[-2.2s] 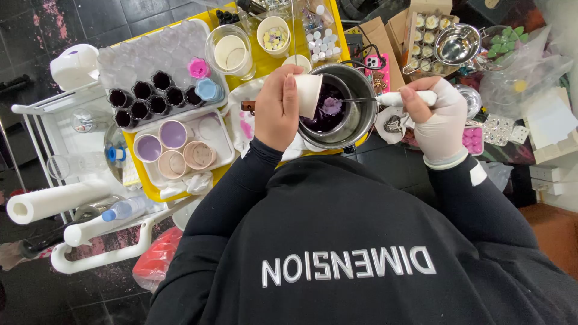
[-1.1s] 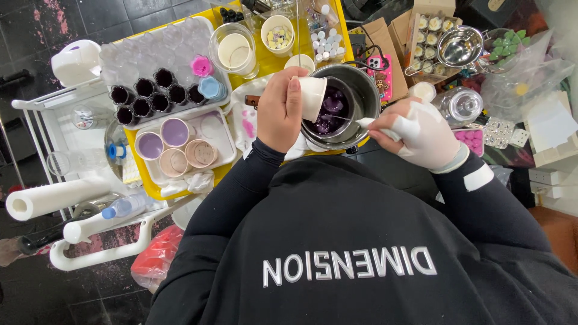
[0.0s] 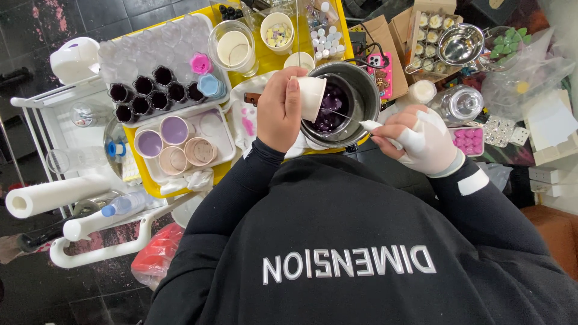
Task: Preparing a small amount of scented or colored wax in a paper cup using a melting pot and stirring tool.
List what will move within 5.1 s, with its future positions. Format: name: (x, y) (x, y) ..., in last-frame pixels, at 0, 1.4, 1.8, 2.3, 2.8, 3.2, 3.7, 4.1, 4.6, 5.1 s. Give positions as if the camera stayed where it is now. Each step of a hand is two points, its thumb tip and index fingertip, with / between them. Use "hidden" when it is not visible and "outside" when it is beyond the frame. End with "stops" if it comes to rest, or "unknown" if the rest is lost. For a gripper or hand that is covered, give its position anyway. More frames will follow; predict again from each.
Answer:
metal stirring tool with white handle: (368, 125) (364, 126) (364, 127) (367, 127) (373, 126) (377, 125) (378, 129) (386, 111) (391, 108) (349, 126)
left hand: (292, 79)/(301, 74) (294, 82)/(302, 75) (292, 83)/(301, 76) (292, 84)/(300, 77) (292, 85)/(300, 77) (291, 86)/(301, 79) (292, 88)/(301, 81) (291, 89)/(300, 83) (276, 81)/(295, 69) (287, 79)/(315, 82)
right hand: (374, 138)/(379, 131) (367, 139)/(371, 133) (367, 140)/(369, 133) (372, 140)/(376, 135) (379, 139)/(381, 131) (381, 140)/(386, 133) (384, 141)/(386, 136) (400, 117)/(408, 116) (420, 113)/(425, 115) (350, 153)/(350, 142)

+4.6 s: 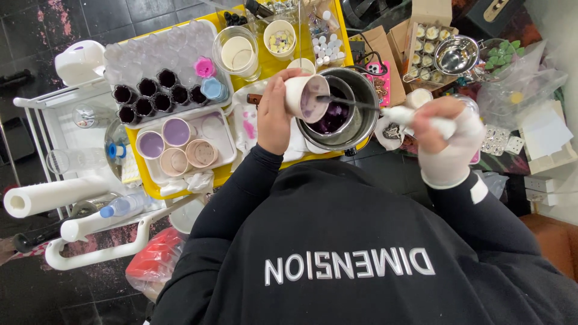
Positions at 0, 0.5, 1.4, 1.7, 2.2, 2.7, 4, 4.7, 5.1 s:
white paper cup with purple wax residue: (307, 97) (312, 108) (305, 117) (303, 113) (317, 109) (313, 99) (301, 104) (281, 127) (279, 129)
metal stirring tool with white handle: (390, 112) (350, 129) (364, 104) (367, 105) (372, 108) (366, 110) (364, 106) (359, 89) (353, 100)
left hand: (277, 83)/(297, 72) (288, 82)/(316, 86) (276, 94)/(302, 93) (271, 95)/(297, 88) (291, 85)/(319, 81) (289, 76)/(314, 69) (270, 85)/(294, 80) (243, 110)/(275, 104) (243, 112)/(270, 103)
right hand: (419, 118)/(423, 119) (350, 155)/(350, 144) (379, 85)/(378, 91) (389, 84)/(383, 92) (378, 109)/(388, 105) (366, 136)/(374, 123) (368, 100)/(372, 98) (363, 76)/(369, 78) (356, 87)/(365, 87)

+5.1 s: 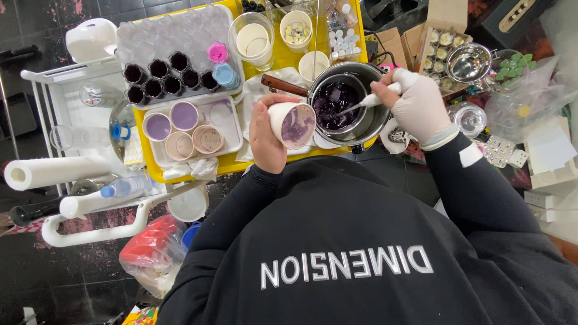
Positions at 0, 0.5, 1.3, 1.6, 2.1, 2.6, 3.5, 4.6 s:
metal stirring tool with white handle: (368, 101) (372, 94) (384, 116) (382, 118) (383, 102) (380, 93) (372, 106) (376, 109)
right hand: (374, 88)/(381, 90) (378, 84)/(383, 84) (389, 132)/(397, 120) (385, 133)/(389, 124) (393, 102)/(398, 100) (389, 84)/(392, 85) (380, 100)/(386, 97) (383, 105)/(389, 102)

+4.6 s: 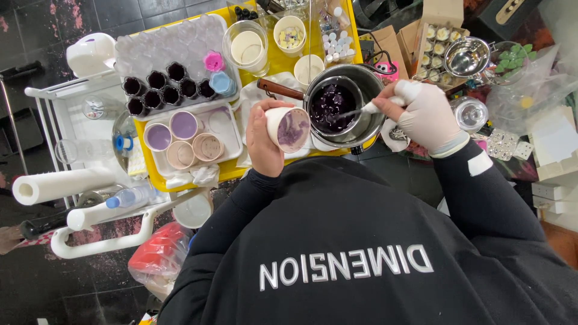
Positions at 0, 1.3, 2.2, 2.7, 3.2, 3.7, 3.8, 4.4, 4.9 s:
white paper cup with purple wax residue: (288, 128) (288, 127) (320, 114) (318, 119) (325, 116) (322, 118) (322, 118) (321, 112) (320, 112)
metal stirring tool with white handle: (369, 108) (383, 120) (363, 141) (357, 140) (371, 134) (375, 147) (378, 135) (381, 130) (387, 123)
left hand: (257, 111)/(278, 105) (257, 111)/(281, 97) (293, 87)/(323, 87) (293, 94)/(318, 91) (297, 94)/(320, 90) (294, 94)/(319, 91) (294, 95)/(319, 92) (292, 92)/(313, 87) (291, 93)/(312, 88)
right hand: (375, 104)/(381, 101) (390, 133)/(393, 126) (365, 162)/(372, 155) (358, 175)/(357, 156) (369, 160)/(376, 144) (378, 189)/(380, 163) (377, 174)/(385, 148) (385, 149)/(395, 137) (402, 137)/(409, 126)

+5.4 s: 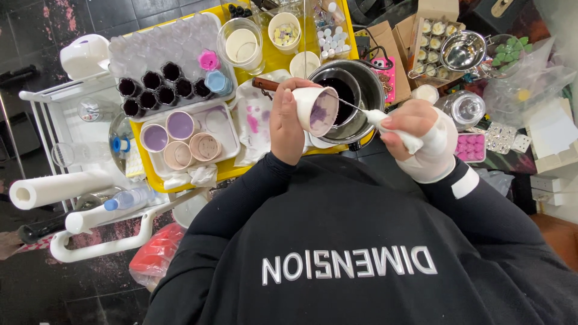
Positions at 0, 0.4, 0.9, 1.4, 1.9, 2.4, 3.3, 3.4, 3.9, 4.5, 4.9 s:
white paper cup with purple wax residue: (316, 110) (308, 110) (307, 104) (314, 94) (333, 85) (321, 83) (321, 89) (321, 89) (325, 89) (322, 84) (323, 90)
metal stirring tool with white handle: (374, 116) (370, 122) (370, 117) (371, 109) (376, 115) (383, 126) (387, 104) (380, 110) (379, 109) (394, 114) (388, 113)
left hand: (286, 92)/(307, 85) (279, 96)/(300, 88) (282, 98)/(295, 83) (297, 81)/(311, 72) (323, 63)/(339, 60) (301, 52)/(319, 59) (295, 61)/(317, 65) (295, 62)/(318, 64) (300, 69)/(320, 63) (302, 68)/(317, 59) (299, 67)/(322, 65)
right hand: (381, 131)/(391, 123) (392, 123)/(389, 124) (402, 101)/(390, 111) (383, 122)/(389, 113) (377, 141)/(385, 123) (383, 151)/(394, 135) (397, 116)/(405, 107) (393, 123)/(399, 114) (399, 117)/(397, 114) (421, 124)/(420, 117) (403, 128)/(408, 116)

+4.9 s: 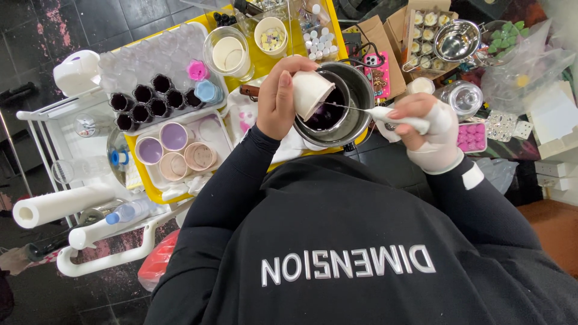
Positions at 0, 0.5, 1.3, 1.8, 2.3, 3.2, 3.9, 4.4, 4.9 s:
white paper cup with purple wax residue: (312, 94) (314, 94) (313, 92) (318, 94) (305, 85) (276, 127) stops
metal stirring tool with white handle: (377, 113) (377, 111) (380, 117) (350, 126) (371, 109) (361, 98) (386, 89) (363, 118) (376, 131)
left hand: (286, 73)/(309, 69) (291, 74)/(312, 69) (298, 67)/(306, 65) (309, 74)/(306, 70) (284, 71)/(298, 60) (249, 117)/(266, 105) stops
right hand: (392, 128)/(396, 115) (387, 129)/(395, 115) (383, 130)/(393, 124) (345, 151)/(349, 139) (377, 123)/(383, 113) (369, 87)/(371, 87) (398, 71)/(399, 71) (373, 137)/(371, 124) (389, 146)/(383, 136)

